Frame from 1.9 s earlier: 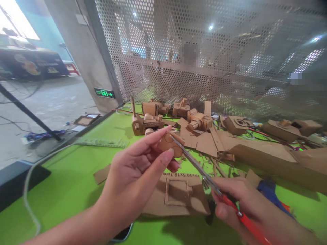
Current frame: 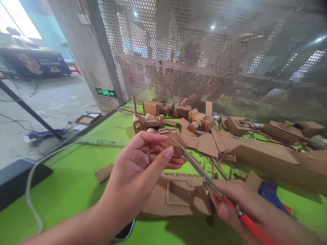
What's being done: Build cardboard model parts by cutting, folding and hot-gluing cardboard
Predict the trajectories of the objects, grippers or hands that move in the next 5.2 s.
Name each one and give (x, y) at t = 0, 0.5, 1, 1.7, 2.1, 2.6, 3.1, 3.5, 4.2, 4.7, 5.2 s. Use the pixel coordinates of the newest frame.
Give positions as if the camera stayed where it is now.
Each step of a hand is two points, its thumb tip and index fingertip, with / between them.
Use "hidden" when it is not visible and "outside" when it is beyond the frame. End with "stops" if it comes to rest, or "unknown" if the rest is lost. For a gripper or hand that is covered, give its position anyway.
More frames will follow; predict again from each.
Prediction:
red-handled scissors: (217, 192) (217, 192) (216, 192) (218, 185) (220, 185) (218, 184) (217, 185) (218, 186) (216, 189) (214, 184) (214, 182)
small cardboard piece with drawn circles: (174, 146) (174, 144) (172, 144) (164, 131) (174, 141) (170, 136) (173, 139) (174, 140) (168, 164) (168, 159) (166, 155)
left hand: (179, 148)/(169, 142) (179, 147)/(169, 140) (181, 146)/(167, 142) (172, 136)/(155, 136) (186, 151)/(173, 160) (181, 145)/(172, 160) (184, 150)/(174, 164) (185, 151)/(177, 160) (183, 152)/(176, 160) (181, 148)/(172, 158) (180, 146)/(169, 155)
right hand: (210, 205)/(214, 214) (206, 205)/(221, 224) (204, 207)/(224, 216) (212, 198)/(220, 208) (213, 193)/(211, 195) (211, 202)/(211, 199) (203, 201)/(220, 206) (202, 202)/(229, 208) (223, 203)/(234, 209) (207, 194)/(224, 194) (204, 194)/(222, 193)

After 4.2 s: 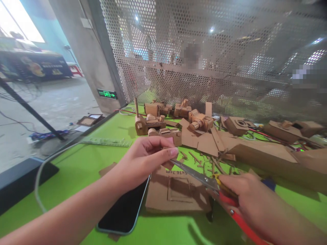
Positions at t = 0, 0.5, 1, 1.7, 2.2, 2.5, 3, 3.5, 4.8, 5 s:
red-handled scissors: (216, 187) (214, 181) (213, 180) (214, 188) (213, 180) (217, 173) (217, 171) (217, 180) (216, 184) (217, 185)
small cardboard piece with drawn circles: (169, 161) (169, 157) (168, 153) (166, 157) (167, 147) (175, 139) (177, 138) (173, 137) (180, 149) (181, 149)
left hand: (183, 150)/(177, 158) (182, 146)/(173, 155) (181, 144)/(170, 153) (183, 146)/(173, 154) (174, 134)/(171, 139) (175, 133)/(169, 137) (178, 139)/(171, 138) (176, 138)/(170, 138) (187, 148)/(179, 149) (187, 149)/(180, 149)
right hand: (223, 200)/(233, 205) (207, 191)/(223, 191) (204, 191)/(221, 190) (204, 197)/(224, 201) (205, 188)/(223, 193) (208, 179)/(224, 186) (208, 178)/(223, 184) (209, 187)/(222, 198) (206, 193)/(219, 206) (206, 195)/(223, 208)

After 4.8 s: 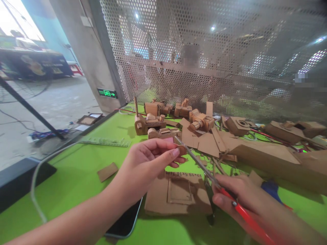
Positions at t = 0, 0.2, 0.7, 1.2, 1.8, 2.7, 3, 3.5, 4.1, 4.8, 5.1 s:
left hand: (188, 150)/(180, 150) (188, 150)/(180, 151) (183, 146)/(179, 143) (185, 151)/(181, 148) (186, 150)/(181, 148) (185, 150)/(177, 147) (187, 153)/(179, 151) (187, 152)/(178, 150) (187, 152)/(179, 150) (193, 160)/(182, 153) (188, 151)/(183, 155)
right hand: (207, 196)/(221, 209) (207, 198)/(224, 211) (208, 195)/(217, 201) unknown

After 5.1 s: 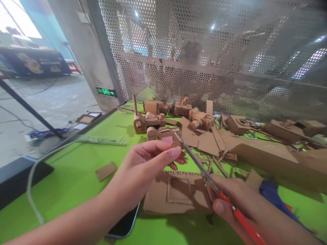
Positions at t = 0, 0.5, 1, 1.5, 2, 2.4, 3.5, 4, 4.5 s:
left hand: (188, 150)/(183, 154) (188, 149)/(181, 156) (186, 146)/(179, 150) (184, 144)/(174, 146) (188, 146)/(177, 152) (186, 150)/(177, 156) (186, 147)/(175, 149) (188, 150)/(177, 149) (189, 153)/(179, 152)
right hand: (202, 205)/(220, 209) (206, 201)/(220, 209) (202, 202)/(221, 211) (210, 203)/(218, 206) (203, 206)/(216, 212) (207, 203)/(216, 217) (203, 202)/(216, 209) (208, 205)/(222, 221) (210, 201)/(223, 216)

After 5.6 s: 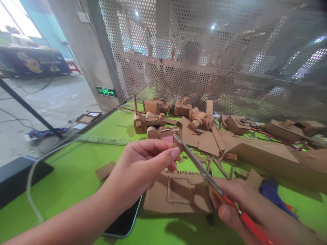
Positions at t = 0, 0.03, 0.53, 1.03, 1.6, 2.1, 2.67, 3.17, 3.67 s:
left hand: (187, 151)/(180, 153) (187, 152)/(180, 154) (190, 153)/(179, 157) (190, 153)/(179, 158) (190, 153)/(180, 157) (192, 156)/(181, 161) (193, 154)/(182, 154) (188, 157)/(177, 161) (189, 159)/(180, 163)
right hand: (208, 204)/(224, 215) (209, 204)/(222, 216) (214, 201)/(227, 218) (213, 208)/(228, 221) (212, 207)/(226, 222) unknown

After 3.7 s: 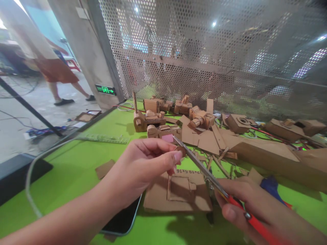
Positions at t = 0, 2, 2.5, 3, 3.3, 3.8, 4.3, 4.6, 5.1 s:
left hand: (190, 157)/(180, 162) (192, 150)/(178, 159) (194, 151)/(178, 159) (194, 160)/(179, 159) (193, 160)/(177, 159) (194, 158)/(177, 160) (194, 155)/(180, 158) (190, 149)/(183, 156) (191, 151)/(182, 158)
right hand: (210, 207)/(232, 217) (206, 206)/(217, 214) (208, 201)/(222, 215) unknown

